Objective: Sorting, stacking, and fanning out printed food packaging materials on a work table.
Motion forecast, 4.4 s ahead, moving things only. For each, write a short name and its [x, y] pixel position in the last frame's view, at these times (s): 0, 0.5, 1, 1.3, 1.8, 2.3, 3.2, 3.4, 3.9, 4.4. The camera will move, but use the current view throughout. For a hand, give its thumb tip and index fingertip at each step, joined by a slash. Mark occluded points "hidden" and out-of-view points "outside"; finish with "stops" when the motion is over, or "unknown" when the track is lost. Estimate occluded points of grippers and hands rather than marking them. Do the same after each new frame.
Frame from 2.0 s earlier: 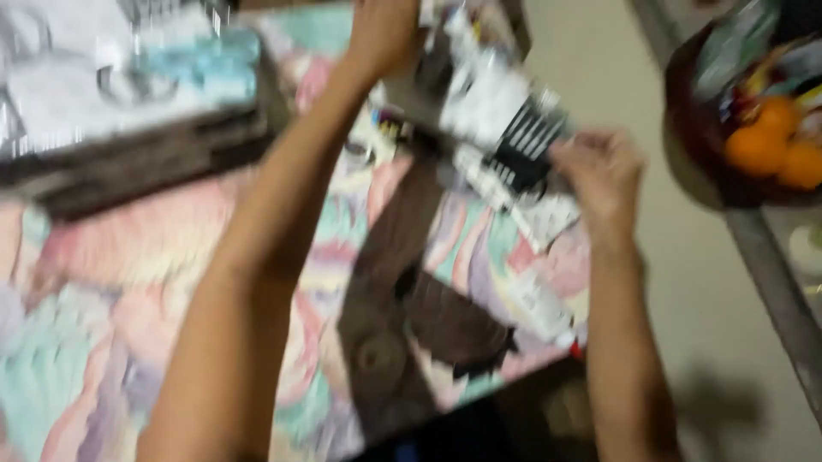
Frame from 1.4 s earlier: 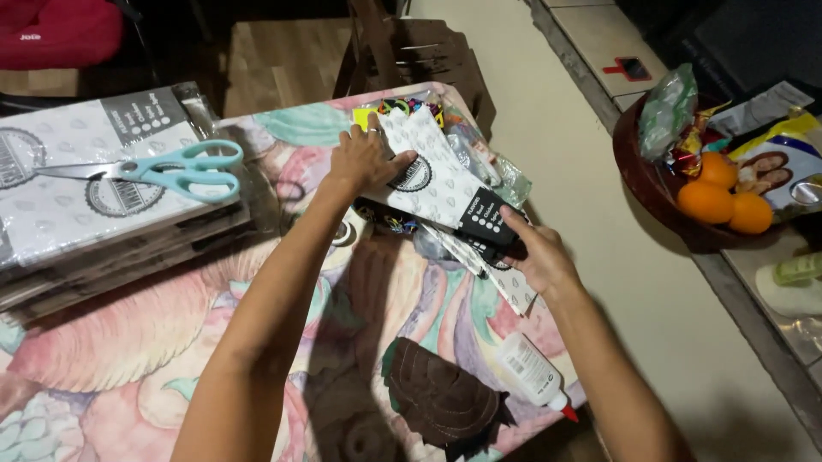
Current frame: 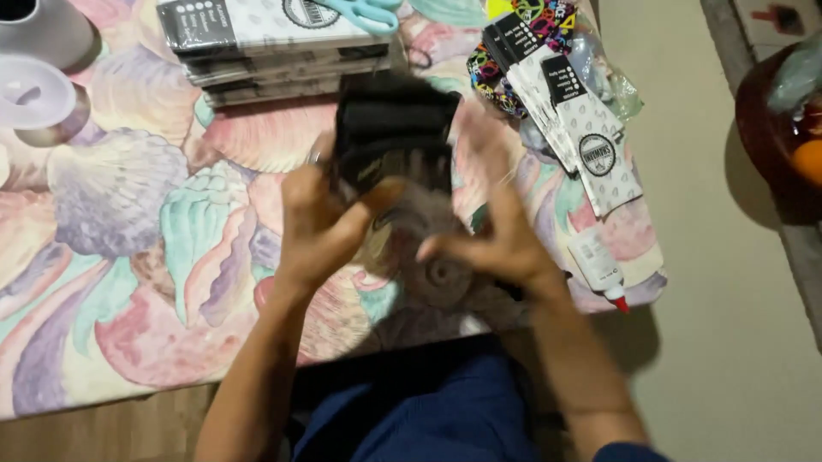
thick stack of black and white printed paper wrappers: [396, 160] [392, 169] [414, 177] [406, 184] [397, 194] [401, 206] [373, 219] [376, 215] [370, 207] [403, 193]
left hand: [401, 184]/[371, 137] [401, 230]/[380, 175] [385, 236]/[326, 167] [402, 278]/[327, 179] [401, 285]/[324, 193] [398, 300]/[325, 192] [385, 282]/[299, 186] [386, 282]/[298, 184] [380, 273]/[276, 167] [385, 265]/[319, 164]
right hand: [423, 245]/[472, 111] [400, 236]/[404, 208] [435, 226]/[412, 223] [439, 238]/[421, 237] [420, 270]/[408, 259] [405, 305]/[396, 274] [368, 405]/[342, 135] [383, 211]/[357, 89] [453, 238]/[380, 75] [418, 266]/[422, 206]

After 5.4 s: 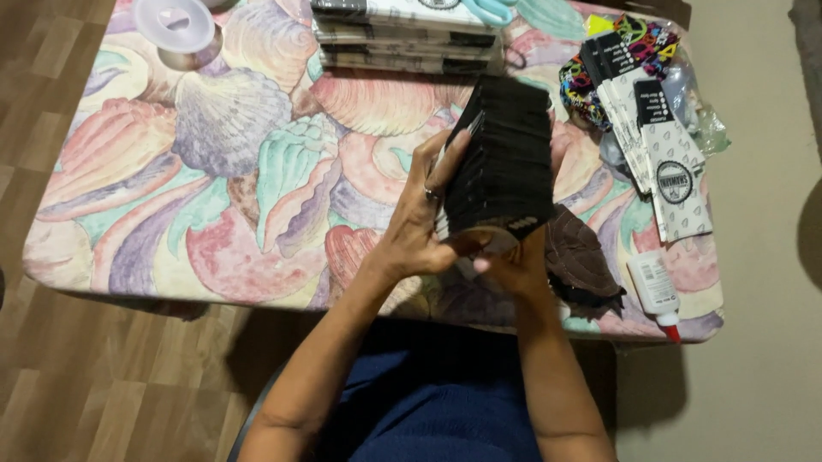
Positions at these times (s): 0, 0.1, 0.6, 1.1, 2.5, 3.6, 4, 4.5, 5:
thick stack of black and white printed paper wrappers: [498, 169] [497, 166] [492, 156] [492, 158] [483, 215] [514, 198] [511, 200] [508, 197] [509, 193]
left hand: [492, 242]/[463, 136] [490, 239]/[462, 136] [453, 225]/[436, 135] [452, 227]/[442, 147] [456, 216]/[457, 194] [499, 248]/[491, 192] [495, 242]/[489, 188] [488, 231]/[488, 200] [479, 228]/[486, 196]
right hand: [493, 241]/[501, 193] [496, 238]/[503, 192] [473, 204]/[505, 171] [478, 243]/[518, 190] [488, 213]/[513, 215] [511, 226]/[519, 227] [507, 219]/[514, 216] [510, 213]/[517, 209] [501, 217]/[518, 204]

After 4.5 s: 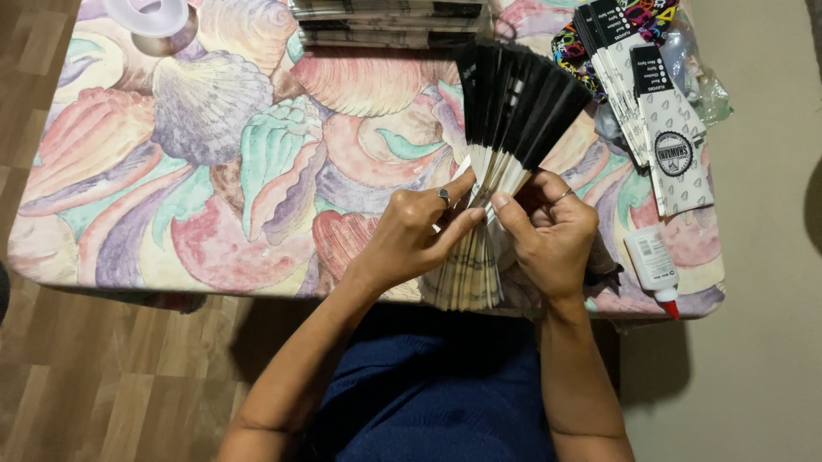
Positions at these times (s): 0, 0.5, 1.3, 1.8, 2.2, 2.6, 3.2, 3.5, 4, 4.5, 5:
thick stack of black and white printed paper wrappers: [495, 176] [495, 172] [498, 169] [496, 170] [503, 170] [431, 137] [500, 111] [491, 124] [491, 129] [483, 130] [486, 117]
left hand: [474, 212]/[473, 180] [465, 209]/[471, 175] [472, 212]/[472, 169] [465, 205]/[472, 172] [475, 209]/[478, 147] [399, 144]/[391, 82] [464, 174]/[457, 99] [453, 178]/[459, 108] [471, 208]/[426, 106] [483, 218]/[435, 117] [483, 197]/[430, 103]
right hand: [497, 193]/[504, 187] [487, 196]/[504, 182] [490, 191]/[505, 180] [480, 191]/[507, 178] [499, 194]/[517, 173] [627, 179]/[660, 166] [520, 168]/[557, 121] [482, 180]/[507, 125] [455, 216]/[457, 179] [447, 219]/[452, 205] [499, 219]/[529, 159]

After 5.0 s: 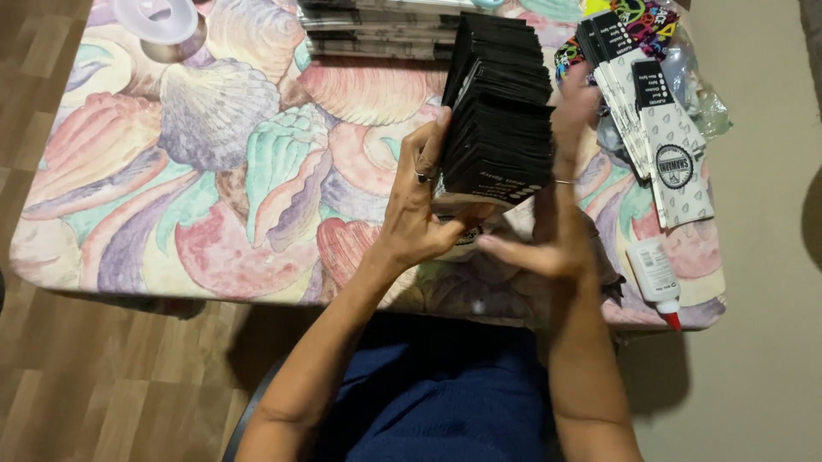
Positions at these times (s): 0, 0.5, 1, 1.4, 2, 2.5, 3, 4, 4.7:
left hand: [491, 206]/[441, 114] [491, 213]/[440, 112] [490, 212]/[443, 112] [494, 211]/[443, 112] [491, 207]/[444, 108] [493, 206]/[445, 109] [496, 209]/[448, 108] [491, 211]/[446, 108] [484, 223]/[440, 117]
right hand: [507, 228]/[537, 170] [547, 179]/[514, 88] [549, 63]/[555, 76] [550, 60]/[541, 68] [529, 72]/[527, 64] [530, 92]/[518, 86] [575, 80]/[530, 90] [538, 110]/[509, 107] [467, 243]/[497, 172]

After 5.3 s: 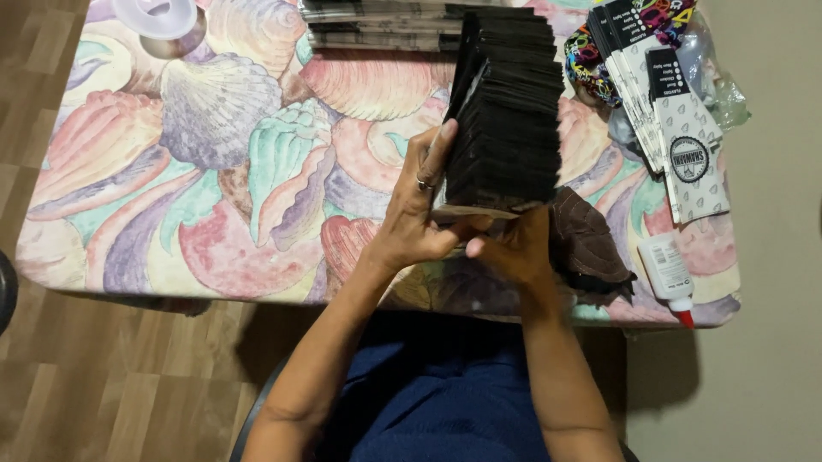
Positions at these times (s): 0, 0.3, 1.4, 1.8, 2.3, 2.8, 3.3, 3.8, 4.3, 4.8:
thick stack of black and white printed paper wrappers: [501, 126] [501, 130] [497, 132] [494, 129] [457, 213] [458, 243] [423, 185] [423, 208] stops
left hand: [492, 231]/[451, 127] [486, 212]/[436, 117] [472, 222]/[427, 122] [452, 208]/[429, 127] [488, 218]/[439, 130] [452, 159]/[416, 117] [336, 188]/[280, 107] [378, 251]/[380, 158] [369, 245]/[374, 161] [367, 243]/[373, 160]
right hand: [456, 245]/[475, 191] [472, 209]/[477, 172] [462, 219]/[475, 199] [470, 201]/[486, 166] [472, 239]/[477, 221] [465, 243]/[469, 224] [530, 193]/[509, 170] [505, 203]/[470, 176] [437, 243]/[456, 139] [457, 249]/[457, 126]

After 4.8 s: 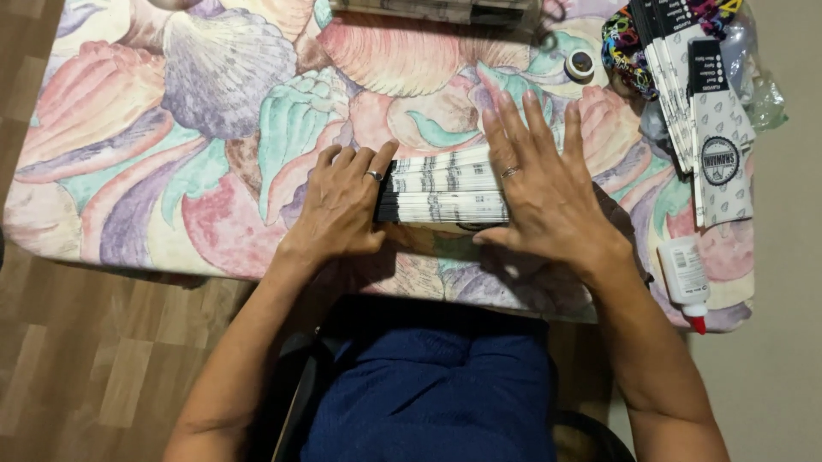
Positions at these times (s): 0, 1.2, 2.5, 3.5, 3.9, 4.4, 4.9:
thick stack of black and white printed paper wrappers: [446, 193] [472, 195] [433, 183] [434, 181] [433, 186] [436, 197] [447, 190]
left hand: [380, 230]/[394, 142] [376, 199]/[372, 173] [346, 176]/[343, 154] [346, 202]/[338, 150] [342, 204]/[339, 132] [338, 209]/[329, 153] [340, 216]/[354, 155]
right hand: [476, 243]/[490, 112] [546, 170]/[520, 150] [474, 229]/[415, 133] [522, 152]/[536, 155] [498, 209]/[541, 112] [502, 227]/[530, 142] [509, 202]/[529, 163]

